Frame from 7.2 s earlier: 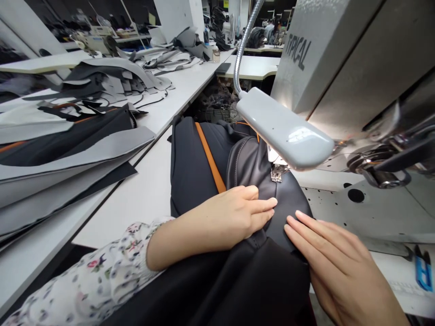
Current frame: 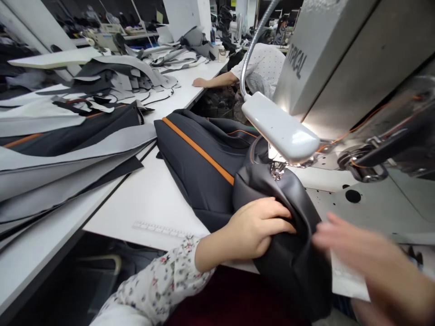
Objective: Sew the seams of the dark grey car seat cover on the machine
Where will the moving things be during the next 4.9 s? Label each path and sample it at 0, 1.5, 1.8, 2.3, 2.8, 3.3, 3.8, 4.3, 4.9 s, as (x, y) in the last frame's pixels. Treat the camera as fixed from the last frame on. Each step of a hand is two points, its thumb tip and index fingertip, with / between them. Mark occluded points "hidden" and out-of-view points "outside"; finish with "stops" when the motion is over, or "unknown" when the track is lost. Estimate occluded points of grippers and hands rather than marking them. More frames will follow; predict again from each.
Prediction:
dark grey car seat cover with orange stripe: (238, 181) (242, 176) (242, 169) (236, 161) (231, 167) (229, 165) (227, 159) (224, 154) (232, 170)
left hand: (270, 228)/(290, 234) (261, 211)/(273, 208) (263, 201)/(275, 199) (266, 190)/(276, 193) (258, 226)/(259, 221) (267, 211)/(270, 209) unknown

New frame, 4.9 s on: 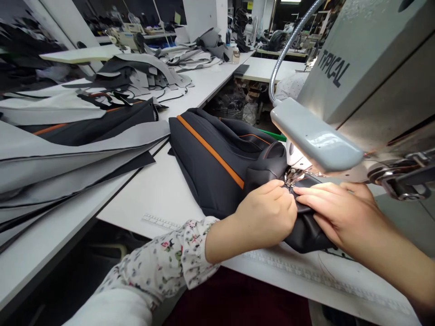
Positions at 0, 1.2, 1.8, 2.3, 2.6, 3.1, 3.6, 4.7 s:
dark grey car seat cover with orange stripe: (245, 172) (241, 177) (233, 238) (228, 229) (228, 229) (228, 233) (229, 233) (229, 241)
left hand: (294, 207)/(289, 206) (310, 204)/(288, 203) (264, 202)/(287, 199) (279, 200)/(282, 200) (285, 200)/(281, 199) (284, 206)/(289, 197) (274, 201)/(286, 204) (290, 204)/(286, 200)
right hand: (313, 206)/(297, 200) (228, 272)/(232, 243) (304, 224)/(291, 209) (299, 216)/(292, 202) (300, 218)/(291, 194) (301, 215)/(294, 194) (306, 217)/(296, 191) (306, 208)/(297, 184)

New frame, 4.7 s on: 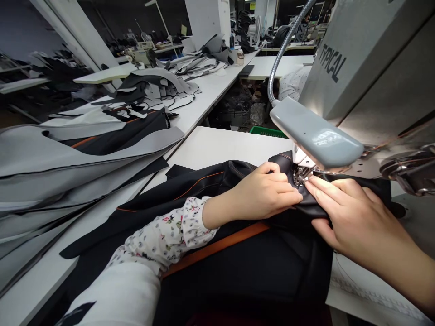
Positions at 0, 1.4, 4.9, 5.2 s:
dark grey car seat cover with orange stripe: (238, 240) (231, 257) (234, 220) (232, 220)
left hand: (298, 203)/(294, 199) (298, 214)/(304, 191) (304, 215)/(306, 203) (302, 216)/(306, 204)
right hand: (317, 207)/(306, 182) (272, 244)/(267, 240) (327, 215)/(315, 201) (322, 212)/(320, 196)

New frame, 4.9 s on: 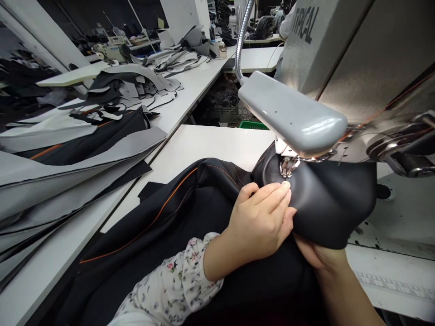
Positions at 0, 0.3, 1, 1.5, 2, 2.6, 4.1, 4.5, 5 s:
dark grey car seat cover with orange stripe: (221, 222) (219, 222) (218, 218) (218, 212) (218, 213) (220, 204) (222, 243) (219, 231) (242, 188)
left hand: (293, 209)/(295, 196) (291, 210)/(294, 196) (290, 217)/(292, 198) (279, 205)/(293, 197) (285, 200)/(295, 195) (289, 190)/(301, 187) (206, 324)/(218, 276) (162, 312)/(167, 312) (174, 121)/(188, 115)
right hand: (317, 205)/(305, 192) (312, 203)/(310, 186) (324, 196)/(310, 181) (311, 279)/(300, 259) (324, 211)/(296, 188) (321, 189)/(297, 173) (316, 186)/(303, 166) unknown

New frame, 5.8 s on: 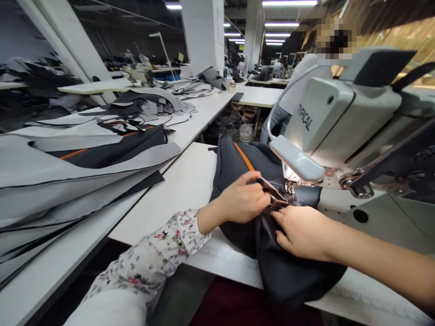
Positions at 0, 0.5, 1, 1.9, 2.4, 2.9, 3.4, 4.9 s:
dark grey car seat cover with orange stripe: (268, 208) (281, 212) (289, 218) (291, 222) (291, 222) (291, 222) (287, 220) (277, 213)
left hand: (263, 204)/(264, 204) (269, 213)/(282, 201) (282, 219)/(289, 208) (287, 212)/(293, 212) (287, 215)/(293, 213) (286, 213)/(287, 217) (286, 209)/(290, 211) (322, 228)/(319, 204)
right hand: (279, 229)/(279, 225) (313, 201)/(312, 196) (306, 213)/(292, 201) (305, 196)/(298, 194) (305, 196)/(296, 195) (305, 193)/(298, 193) (305, 194)/(300, 189) unknown

